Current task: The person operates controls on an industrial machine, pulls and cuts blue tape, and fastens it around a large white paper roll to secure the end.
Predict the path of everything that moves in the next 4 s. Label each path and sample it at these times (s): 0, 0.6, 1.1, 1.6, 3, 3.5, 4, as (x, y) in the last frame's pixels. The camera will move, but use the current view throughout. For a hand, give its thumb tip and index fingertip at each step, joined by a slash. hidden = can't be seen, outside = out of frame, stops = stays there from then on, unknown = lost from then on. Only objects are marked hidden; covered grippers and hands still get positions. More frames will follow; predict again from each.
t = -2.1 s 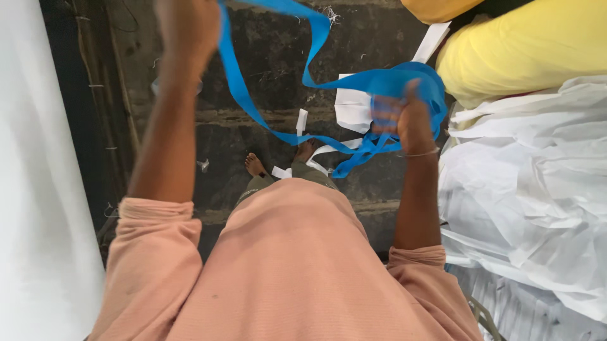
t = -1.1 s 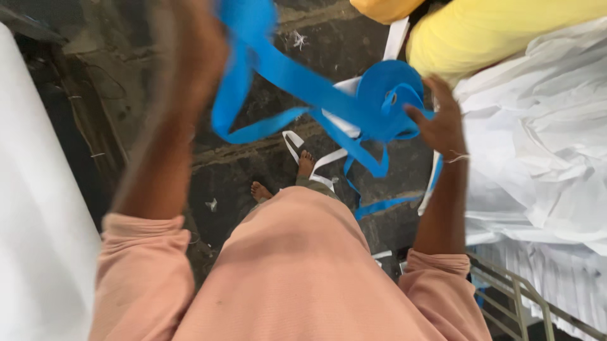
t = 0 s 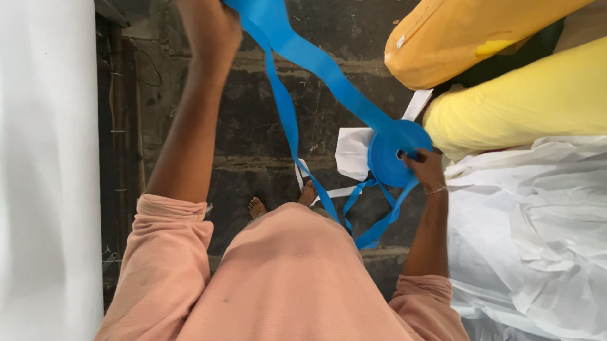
blue tape strip: (318, 64) (327, 120) (326, 104) (351, 85) (314, 22) (233, 101) (215, 135)
left hand: outside (307, 108)/(317, 91) (319, 134)/(323, 126) (184, 123)/(177, 101) (69, 73)/(65, 65) (163, 86)/(159, 102) (186, 124)/(216, 118)
right hand: (403, 156)/(405, 155) (327, 136)/(325, 137) (332, 83)/(323, 80) (572, 34)/(552, 24) unknown

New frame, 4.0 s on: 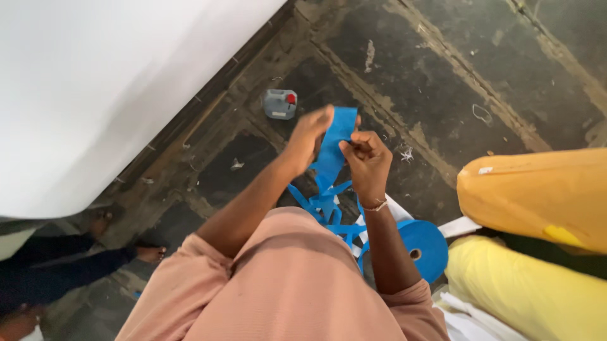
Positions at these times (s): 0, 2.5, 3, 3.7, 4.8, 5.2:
blue tape strip: (337, 137) (322, 79) (389, 79) (392, 74) (342, 68) (330, 70)
left hand: (327, 114)/(346, 125) outside (395, 64)/(401, 17) (391, 77)/(408, 34) (349, 56)/(349, 13) (326, 40)/(319, 12)
right hand: (344, 144)/(351, 139) (316, 139)/(318, 138) (371, 96)/(370, 96) (357, 107)/(362, 110) (332, 89)/(332, 87) (323, 97)/(326, 100)

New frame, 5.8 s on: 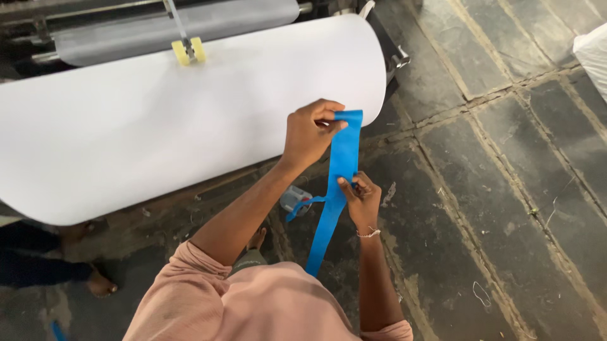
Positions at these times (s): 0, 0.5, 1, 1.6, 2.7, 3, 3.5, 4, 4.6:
blue tape strip: (344, 153) (348, 151) (357, 171) (339, 222) (318, 202) (317, 196) (317, 194) (322, 201) (324, 199)
plastic jug with red cap: (296, 200) (296, 200) (296, 200) (296, 200) (316, 183) (317, 184) (316, 185) (319, 174) (313, 146)
left hand: (344, 124)/(341, 107) (345, 122)/(338, 103) (361, 148)/(358, 145) (300, 194)/(303, 200) (306, 184)/(302, 185) (307, 181)/(301, 184) (307, 180)/(306, 185) (304, 163)/(301, 166) (295, 158)/(293, 161)
right hand: (340, 178)/(342, 184) (349, 174)/(355, 173) (351, 181)/(357, 170) (342, 234)/(344, 237) (321, 204)/(322, 205) (317, 194)/(321, 192) (315, 191)/(320, 188) (329, 221)/(331, 225) (337, 230)/(339, 229)

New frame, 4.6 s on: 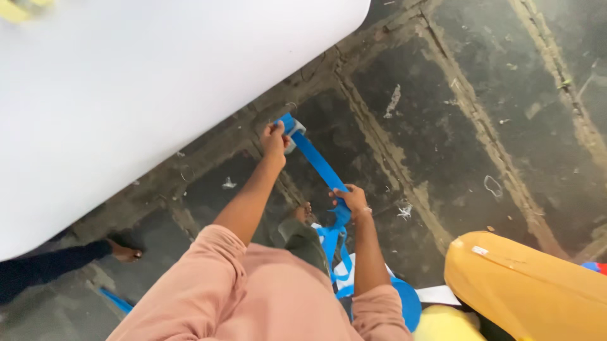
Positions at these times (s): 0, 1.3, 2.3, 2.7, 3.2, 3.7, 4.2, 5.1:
blue tape strip: (319, 163) (326, 205) (310, 199) (308, 194) (311, 193) (312, 194) (315, 193) (323, 211)
plastic jug with red cap: (293, 135) (299, 206) (278, 193) (274, 187) (280, 186) (283, 189) (285, 194) (289, 214)
left hand: (282, 123)/(281, 127) (293, 167)/(292, 169) (267, 148)/(263, 146) (255, 141)/(255, 142) (274, 150)/(263, 139) (270, 152)/(269, 151) (272, 151)/(273, 150) (284, 162)/(285, 163)
right hand: (336, 192)/(338, 189) (342, 213)/(340, 210) (330, 212)/(336, 202) (327, 204)/(333, 195) (334, 209)/(338, 208) (336, 215)/(340, 215) (338, 204)/(337, 205) (341, 225)/(343, 222)

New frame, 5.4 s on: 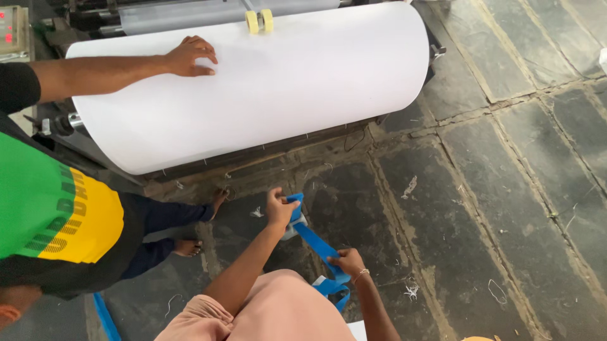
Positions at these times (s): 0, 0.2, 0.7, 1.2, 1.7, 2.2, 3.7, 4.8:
blue tape strip: (317, 244) (316, 243) (309, 238) (309, 234) (311, 232) (314, 229) (313, 230) (326, 142)
plastic jug with red cap: (292, 227) (292, 228) (286, 221) (285, 214) (286, 215) hidden (283, 213) hidden
left hand: (296, 202)/(285, 191) (289, 202)/(287, 193) (278, 192)/(275, 192) (276, 177)/(274, 174) (276, 179)/(275, 172) (304, 206)/(301, 205) (307, 221)/(308, 214) (307, 147)/(314, 135)
right hand: (328, 259)/(332, 259) (330, 261)/(333, 258) (326, 254)/(335, 256) (326, 258)/(334, 260) (331, 255)/(337, 254) (323, 238)/(327, 233) (314, 224)/(316, 222) (333, 117)/(328, 134)

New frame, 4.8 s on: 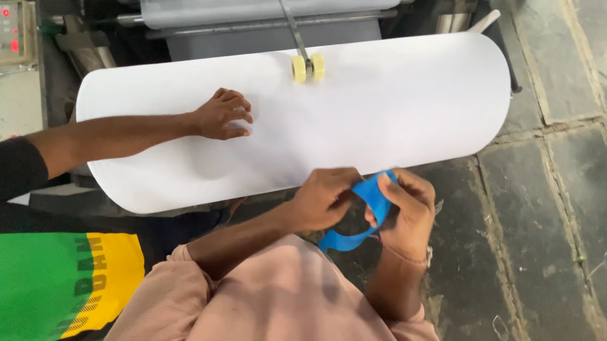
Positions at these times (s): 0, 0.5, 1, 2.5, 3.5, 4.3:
blue tape strip: (374, 197) (295, 120) (291, 118) (324, 228) (325, 210) (328, 218)
plastic jug with red cap: hidden hidden hidden (316, 206) (297, 196) (298, 195)
left hand: (350, 195)/(360, 186) (284, 73)/(286, 81) (280, 67)/(265, 61) (322, 217)/(320, 215) (325, 194)/(328, 188) (324, 196)/(328, 192)
right hand: (385, 174)/(378, 190) (287, 45)/(288, 58) (279, 42)/(277, 53) (331, 213)/(330, 215) (325, 209)/(340, 209) (330, 224)/(343, 225)

